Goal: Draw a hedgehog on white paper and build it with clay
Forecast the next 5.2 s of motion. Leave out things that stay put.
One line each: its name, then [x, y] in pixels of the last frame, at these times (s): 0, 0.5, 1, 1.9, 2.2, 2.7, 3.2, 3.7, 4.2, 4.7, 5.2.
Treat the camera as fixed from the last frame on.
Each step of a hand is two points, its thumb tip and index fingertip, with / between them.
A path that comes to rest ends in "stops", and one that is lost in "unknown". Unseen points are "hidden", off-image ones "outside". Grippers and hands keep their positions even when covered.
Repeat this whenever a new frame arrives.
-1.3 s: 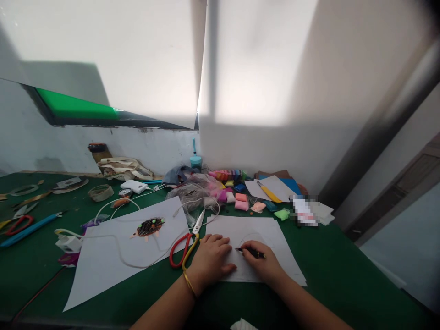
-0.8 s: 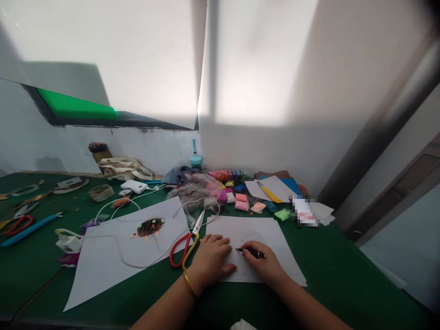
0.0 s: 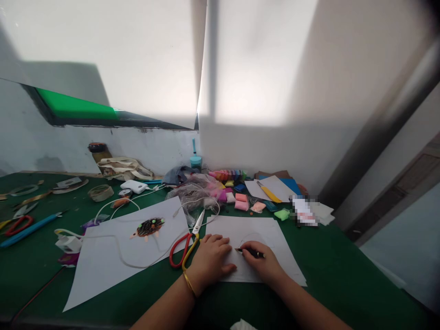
black pen: [250, 252] [251, 252] [250, 252] [250, 251] [254, 246] [257, 248] [256, 248] [256, 249] [256, 248] [260, 247] [267, 248]
right hand: [244, 251]/[240, 250] [245, 250]/[241, 250] [244, 250]/[240, 250] [244, 250]/[240, 250] [249, 246]/[245, 241] [250, 246]/[248, 249] [249, 245]/[247, 249] [249, 246]/[246, 248] [248, 245]/[246, 248] [252, 244]/[250, 246] [259, 245]/[256, 248]

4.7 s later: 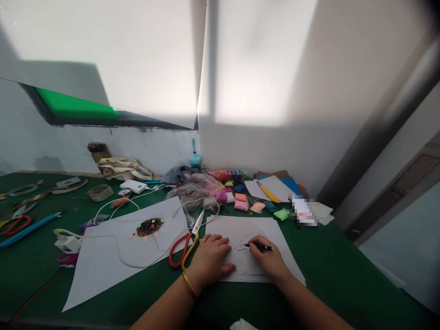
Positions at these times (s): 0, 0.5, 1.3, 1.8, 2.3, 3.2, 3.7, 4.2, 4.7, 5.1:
black pen: [259, 247] [266, 248] [269, 249] [263, 244] [268, 251] stops
right hand: [251, 244]/[249, 246] [259, 245]/[256, 247] [262, 246]/[259, 249] [256, 241]/[254, 245] [261, 248]/[258, 251] stops

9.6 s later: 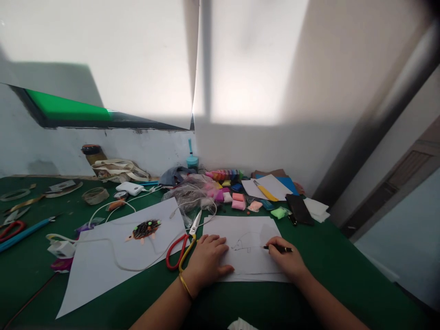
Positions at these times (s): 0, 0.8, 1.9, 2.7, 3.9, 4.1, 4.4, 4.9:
black pen: [278, 248] [279, 248] [279, 250] [280, 250] [281, 248] [281, 247] [281, 247] [290, 244]
right hand: [271, 246]/[267, 248] [273, 246]/[269, 249] [273, 249]/[269, 253] [274, 249]/[270, 252] [275, 247]/[271, 249] [275, 246]/[270, 248] [275, 247]/[271, 249] [279, 239]/[276, 241]

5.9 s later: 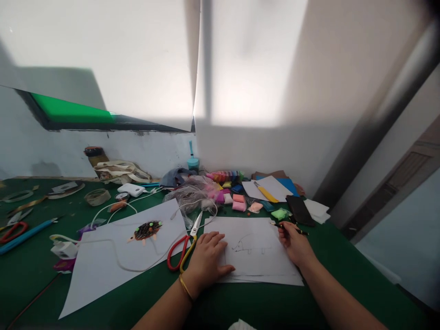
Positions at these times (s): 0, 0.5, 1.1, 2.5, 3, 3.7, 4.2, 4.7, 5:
black pen: [289, 228] [290, 228] [291, 228] [258, 240] stops
right hand: [281, 222]/[281, 224] [283, 222]/[283, 223] [284, 222]/[283, 224] [253, 236]/[250, 237] [250, 239]/[247, 241] stops

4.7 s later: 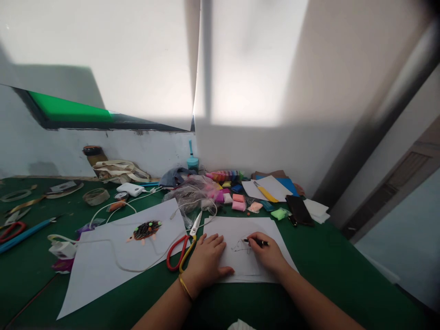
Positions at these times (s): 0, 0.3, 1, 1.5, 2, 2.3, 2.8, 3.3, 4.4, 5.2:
black pen: [256, 241] [255, 241] [261, 239] [257, 240] [260, 239] [259, 239] [266, 238] [264, 238] [271, 238] [271, 238]
right hand: [250, 239]/[247, 241] [249, 239]/[247, 241] [255, 237]/[252, 239] [252, 238]/[250, 239] [256, 237]/[252, 237] [255, 237]/[252, 237] [260, 235]/[256, 236] [259, 237]/[255, 237] [266, 235]/[261, 236] [268, 237]/[264, 238]

